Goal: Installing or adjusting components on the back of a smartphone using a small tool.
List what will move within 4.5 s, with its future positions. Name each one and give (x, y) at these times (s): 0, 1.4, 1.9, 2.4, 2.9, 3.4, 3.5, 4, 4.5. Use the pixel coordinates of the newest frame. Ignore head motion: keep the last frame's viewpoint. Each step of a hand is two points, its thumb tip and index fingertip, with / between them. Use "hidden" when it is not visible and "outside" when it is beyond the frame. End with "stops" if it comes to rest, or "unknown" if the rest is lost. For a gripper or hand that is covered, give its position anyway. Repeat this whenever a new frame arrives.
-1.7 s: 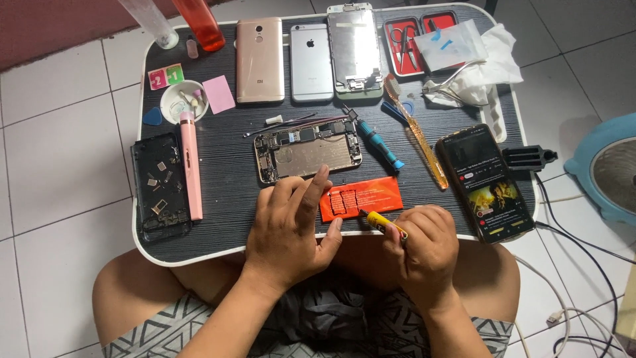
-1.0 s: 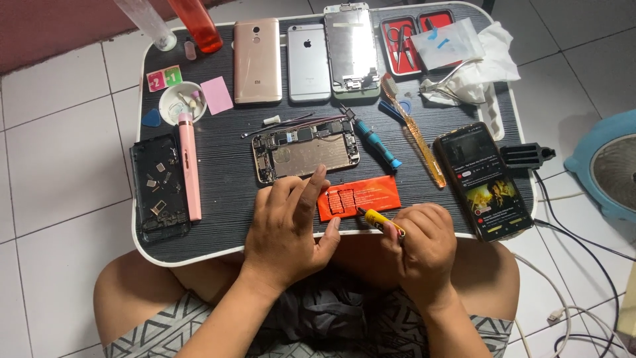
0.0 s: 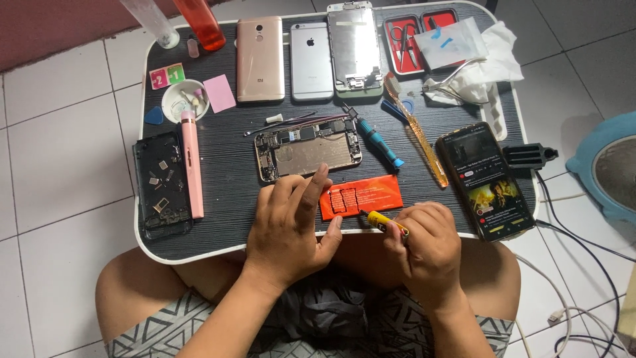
yellow glue tube with black nozzle: (384, 222) (377, 225) (405, 224) (389, 221) (383, 220) (404, 222) (403, 225) (413, 226) (398, 219)
left hand: (336, 220)/(323, 169) (387, 258)/(407, 244) (381, 272)/(382, 257) (374, 257)/(374, 253) (371, 243)/(352, 214) (378, 250)/(362, 206) (379, 249)/(362, 205) (373, 241)/(355, 196) (364, 230)/(336, 191)
right hand: (391, 223)/(393, 233) (406, 272)/(402, 249) (397, 259)/(404, 256) (388, 254)/(385, 252) (383, 247)/(395, 245) (399, 261)/(395, 262) (406, 267)/(400, 259) (397, 253)/(394, 255) (389, 270)/(387, 256)

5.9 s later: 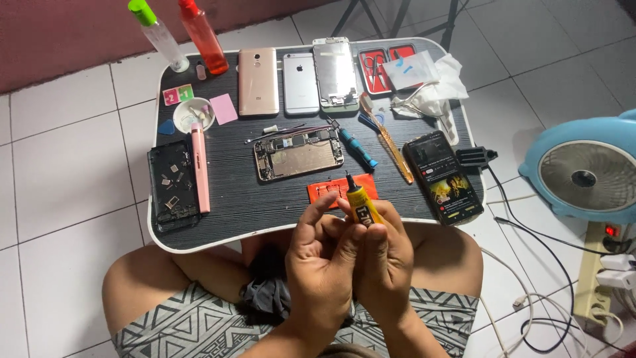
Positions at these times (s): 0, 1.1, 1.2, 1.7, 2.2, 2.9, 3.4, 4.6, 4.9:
yellow glue tube with black nozzle: (361, 205) (377, 246) (377, 245) (367, 198) stops
left hand: (361, 231)/(335, 198) (383, 238)/(392, 228) (390, 241)/(391, 220) (334, 213)/(318, 176) (329, 209)/(313, 172) (325, 207)/(311, 178) (325, 205)/(312, 180) stops
right hand: (375, 229)/(352, 215) (401, 246)/(353, 257) (407, 240)/(366, 244) (375, 197)/(371, 206) (369, 196)/(370, 207) (366, 197)/(367, 206) (369, 197)/(371, 209) stops

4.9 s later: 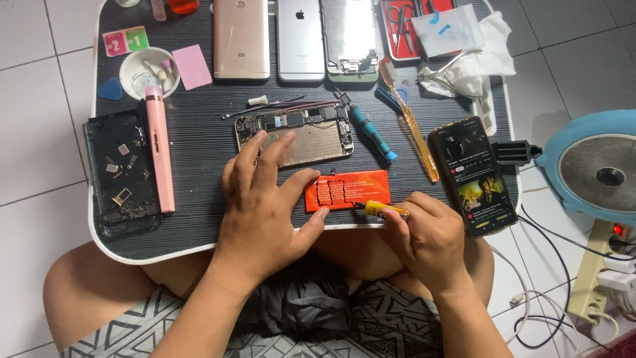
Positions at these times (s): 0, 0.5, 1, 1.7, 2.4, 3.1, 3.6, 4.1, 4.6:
right hand: (390, 209)/(390, 218) (391, 209)/(397, 225) (386, 209)/(392, 222) (393, 210)/(402, 229) (393, 210)/(400, 228) (394, 208)/(396, 224) (392, 210)/(397, 227) (391, 217)/(390, 226) (396, 219)/(394, 235)

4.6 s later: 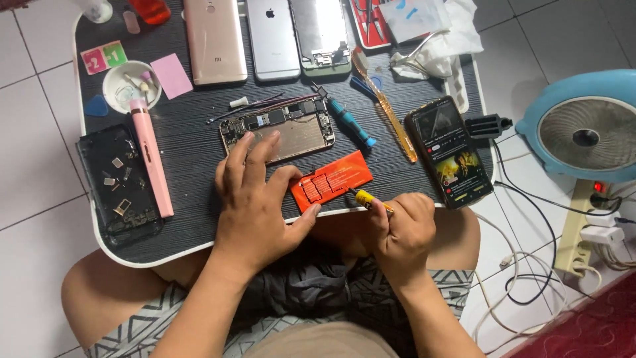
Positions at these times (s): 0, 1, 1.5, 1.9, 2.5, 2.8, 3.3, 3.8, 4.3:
yellow glue tube with black nozzle: (370, 201) (368, 202) (370, 202) (369, 200) (369, 200) (374, 198) (384, 187) (387, 178) (384, 192)
left hand: (316, 208)/(296, 178) (318, 209)/(298, 177) (318, 209)/(298, 178) (318, 208)/(298, 179) (315, 207)/(297, 177) (306, 205)/(303, 175) (309, 205)/(294, 167) (308, 194)/(301, 157) (305, 183)/(307, 151)
right hand: (379, 201)/(380, 215) (377, 203)/(380, 217) (378, 203)/(380, 218) (375, 202)/(381, 219) (376, 200)/(382, 217) (382, 202)/(369, 190) (389, 201)/(378, 174) (388, 185)/(383, 169) (393, 196)/(377, 185)

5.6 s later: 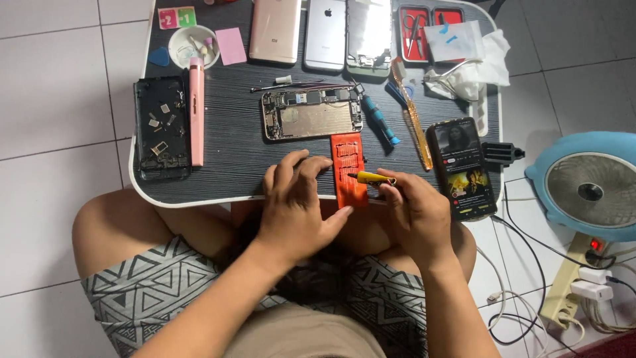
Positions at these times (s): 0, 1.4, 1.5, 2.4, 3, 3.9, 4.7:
right hand: (385, 186)/(379, 171) (380, 179)/(376, 172) (379, 179)/(377, 173) (382, 187)/(381, 182) stops

